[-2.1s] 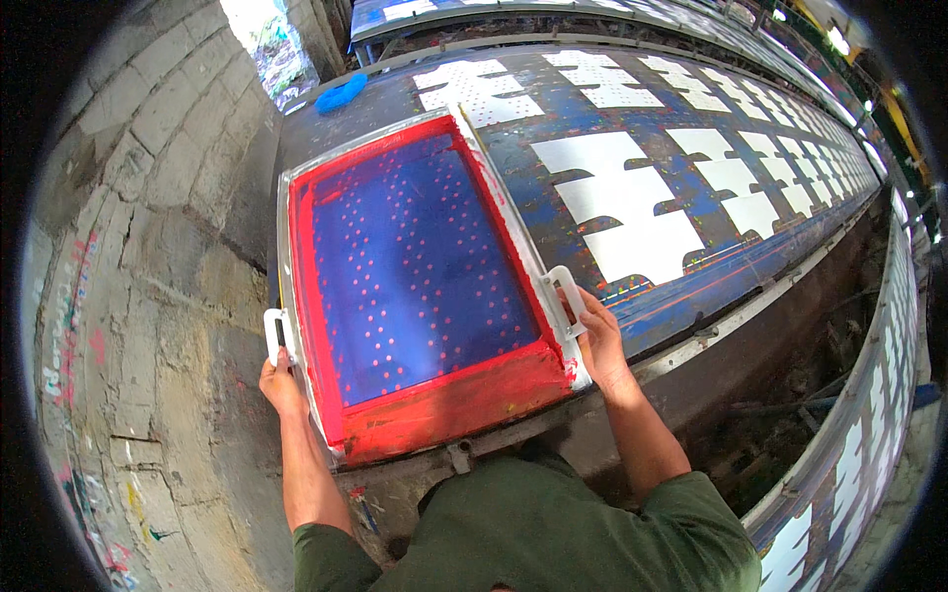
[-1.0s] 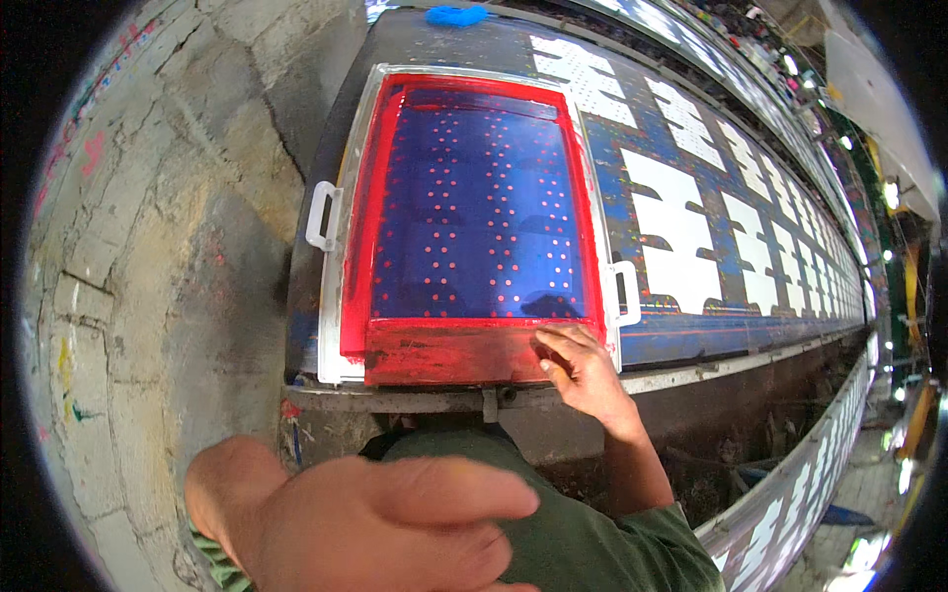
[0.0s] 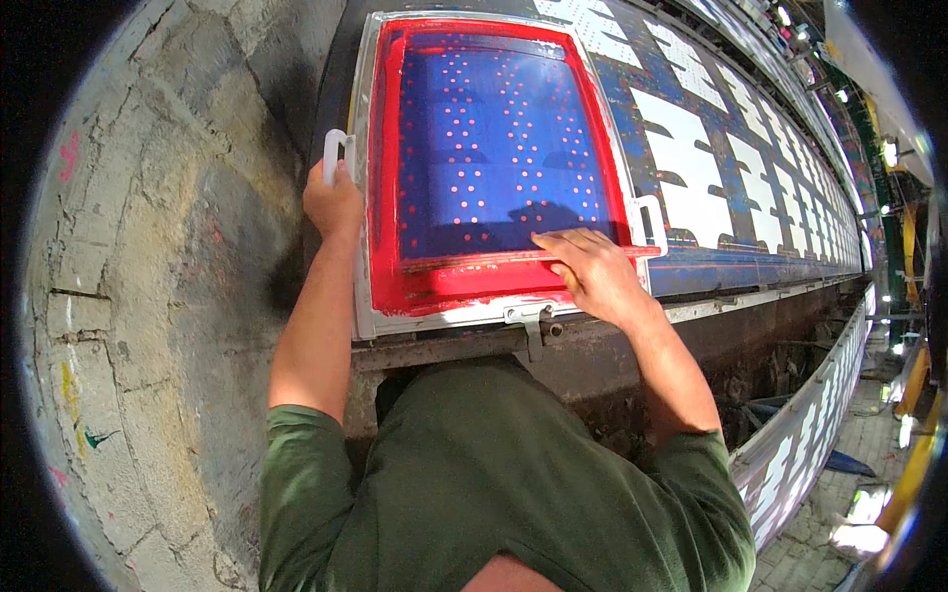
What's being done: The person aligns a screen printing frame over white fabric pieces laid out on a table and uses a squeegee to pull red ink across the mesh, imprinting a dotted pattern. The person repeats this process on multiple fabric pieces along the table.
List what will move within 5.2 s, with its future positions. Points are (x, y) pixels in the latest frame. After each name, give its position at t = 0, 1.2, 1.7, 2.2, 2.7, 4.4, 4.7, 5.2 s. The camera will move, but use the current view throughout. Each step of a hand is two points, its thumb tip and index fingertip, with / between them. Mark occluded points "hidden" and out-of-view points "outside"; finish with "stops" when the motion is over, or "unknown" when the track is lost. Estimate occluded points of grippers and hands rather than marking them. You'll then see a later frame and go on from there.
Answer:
red-stained wooden squeegee: (526, 260) (505, 243) (485, 148) (488, 52) (484, 54) (508, 254) (519, 234) (494, 65)
left hand: (338, 161)/(326, 160) (330, 159)/(330, 158) (329, 171)/(327, 168) (322, 183)/(324, 179) (319, 183)/(321, 178) (454, 253)/(449, 234) (342, 158)/(318, 151) (331, 177)/(319, 167)
right hand: (562, 266)/(545, 240) (525, 240)/(504, 231) (521, 145)/(498, 137) (499, 47)/(484, 34) (510, 55)/(488, 48) (533, 263)/(520, 244) (535, 244)/(520, 227) (501, 67)/(488, 59)

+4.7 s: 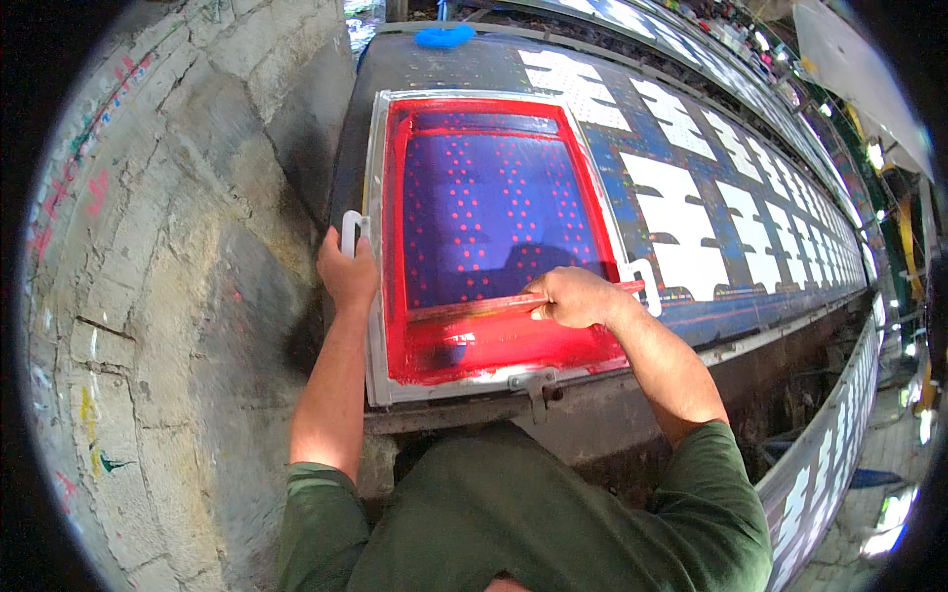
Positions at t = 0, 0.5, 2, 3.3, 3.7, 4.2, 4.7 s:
screen printing frame with blue mesh: (493, 229) (491, 224) (498, 236) (509, 228) (541, 209) (649, 212) (678, 226)
red-stained wooden squeegee: (521, 306) (493, 142) (524, 336) (692, 333) stops
left hand: (358, 237)/(336, 229) (348, 254)/(338, 244) (352, 238)/(341, 240) (331, 251)/(328, 258) (326, 233)/(329, 239) (493, 211)/(491, 211) (579, 230)/(573, 231)
right hand: (535, 316)/(522, 301) (499, 146)/(487, 139) (548, 341)/(523, 321) (638, 297)/(638, 274) (665, 280)/(662, 260) (727, 273)/(723, 260) (750, 285)/(745, 273)

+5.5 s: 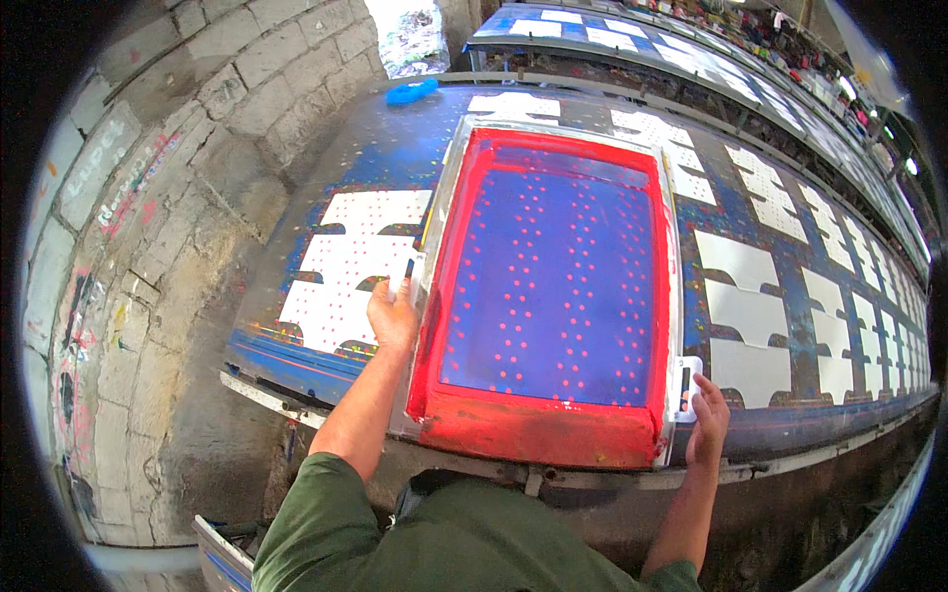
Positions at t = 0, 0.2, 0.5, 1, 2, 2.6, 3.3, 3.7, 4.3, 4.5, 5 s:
screen printing frame with blue mesh: (551, 284) (549, 282) (508, 259) (332, 241) (328, 275) (339, 283) (372, 281) (362, 276) (348, 274) stops
red-stained wooden squeegee: (538, 432) (538, 432) (538, 432) (538, 432) (538, 432) (538, 432) (363, 394) (366, 388) (486, 235) (481, 239) (473, 236)
left hand: (404, 281)/(401, 280) (404, 277)/(403, 279) (369, 248)/(368, 252) (262, 218)/(265, 221) (259, 266)/(262, 270) (264, 269)/(266, 273) (291, 250)/(294, 241) (288, 246)/(296, 244) (279, 251)/(288, 248) stops
right hand: (695, 395)/(699, 375) (699, 391)/(700, 372) (694, 371)/(694, 348) (466, 326)/(480, 299) (419, 363)/(433, 340) (400, 366)/(407, 335) (327, 404)/(316, 379) (308, 371)/(302, 349) (425, 228)/(438, 220) (423, 232)/(436, 225) (420, 234)/(434, 227)

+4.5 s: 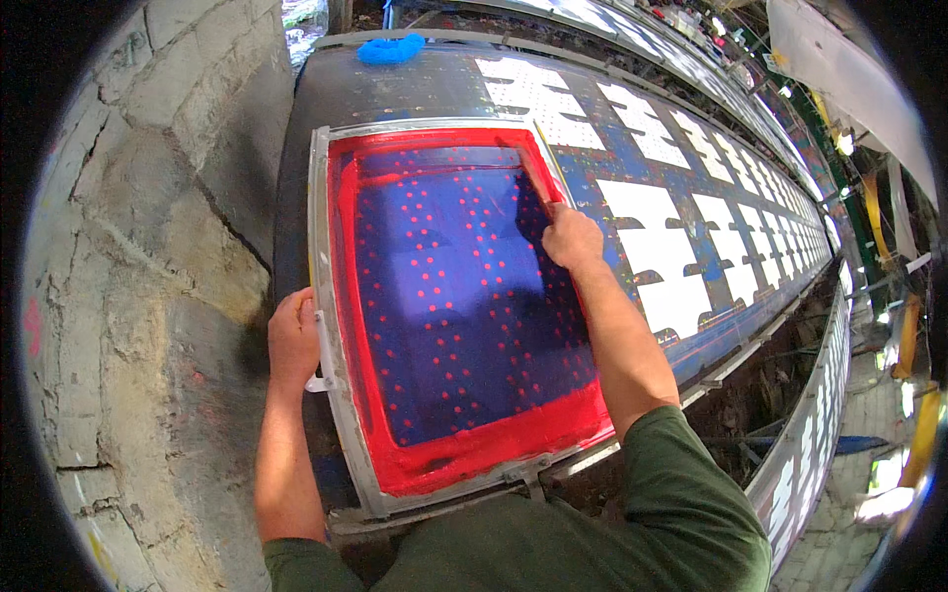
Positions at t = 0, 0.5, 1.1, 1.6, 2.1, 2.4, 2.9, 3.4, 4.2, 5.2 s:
screen printing frame with blue mesh: (459, 296) (458, 298) (458, 299) (465, 300) (461, 287) (451, 284) (485, 299) (512, 274) (659, 259) (591, 255)
red-stained wooden squeegee: (558, 222) (546, 220) (488, 251) (524, 408) (494, 419) (492, 428) (495, 437) stops
left hand: (305, 300)/(310, 291) (305, 300)/(309, 291) (303, 289)/(303, 278) (311, 318)/(301, 308) (293, 326)/(285, 327) (286, 331)/(282, 333) (284, 340)/(285, 341) (271, 323)/(272, 321) (519, 288)/(514, 281) (514, 293)/(492, 286)
right hand: (555, 227)/(555, 217) (543, 230)/(548, 219) (503, 274)/(490, 256) (537, 439)/(507, 425) (531, 464)/(494, 443) (551, 463)/(521, 453) (619, 352)/(622, 320) (653, 334)/(650, 307) (724, 303)/(720, 289) (719, 331)/(725, 312)

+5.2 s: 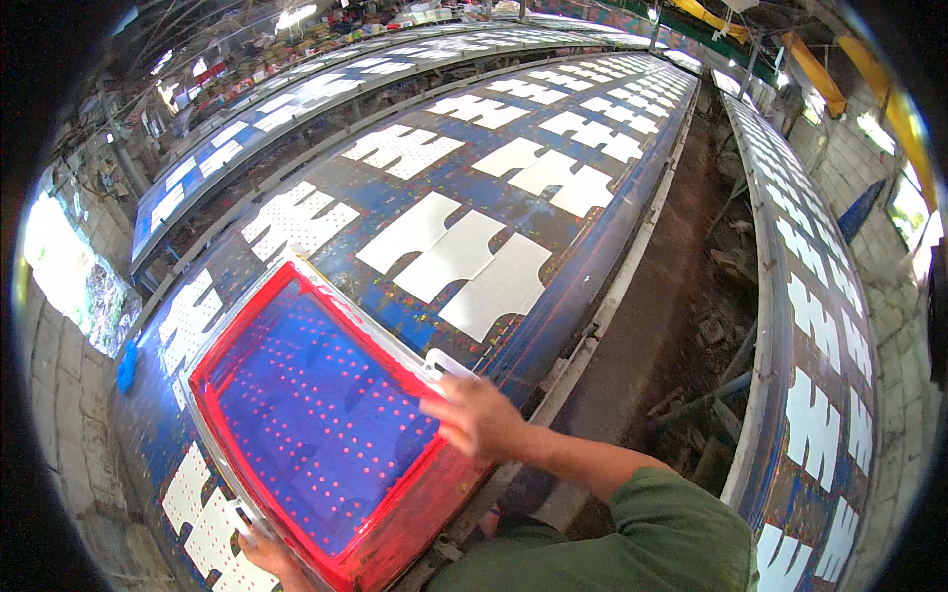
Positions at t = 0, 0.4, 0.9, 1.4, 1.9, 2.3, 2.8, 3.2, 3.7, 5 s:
screen printing frame with blue mesh: (323, 414) (334, 416) (330, 423) (326, 430) (318, 428) (325, 434) (324, 429) (322, 430) (330, 430) (319, 431)
red-stained wooden squeegee: (422, 511) (436, 510) (419, 494) (391, 470) (388, 469) (393, 476) (313, 406) (258, 338) (272, 346) (333, 410)
left hand: (251, 526)/(243, 526) (238, 504)/(226, 498) (246, 493)/(234, 487) (245, 498)/(236, 495) (258, 520)/(242, 520) (257, 521)/(243, 522) (262, 528)/(247, 528) (268, 536)/(253, 534) (266, 536)/(252, 534) (262, 528)/(245, 524)
right hand: (447, 434)/(429, 409) (468, 525)/(435, 512) (426, 502)/(399, 505) (385, 485)/(364, 483) (378, 479)/(359, 474) (386, 484)/(367, 482) (309, 407)/(292, 412) (249, 342)/(232, 341) (272, 342)/(266, 346) (334, 414)/(319, 408)

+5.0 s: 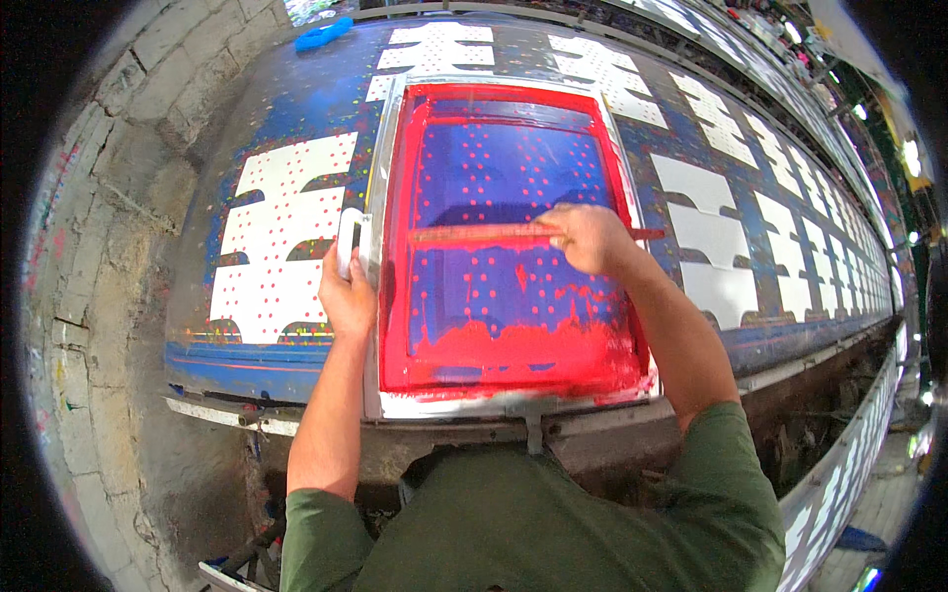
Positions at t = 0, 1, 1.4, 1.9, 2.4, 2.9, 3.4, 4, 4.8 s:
screen printing frame with blue mesh: (511, 237) (509, 246) (505, 239) (516, 242) (530, 248) (522, 241) (575, 227) (700, 242) (709, 249)
red-stained wooden squeegee: (533, 234) (521, 173) (535, 298) (526, 377) (526, 390) stops
left hand: (353, 259)/(336, 242) (345, 269)/(331, 254) (351, 248)/(334, 235) (343, 241)/(329, 232) (329, 246)/(312, 244) (327, 259)/(313, 258) (341, 233)/(341, 230) (568, 246)/(545, 242) (603, 251)/(586, 245)
right hand: (554, 241)/(541, 223) (539, 174)/(531, 166) (553, 310)/(541, 295) (558, 403)/(530, 374) (653, 348)/(659, 318) (656, 332)/(656, 304) (697, 315)/(699, 290) (773, 312)/(770, 299) (776, 317)/(774, 300)

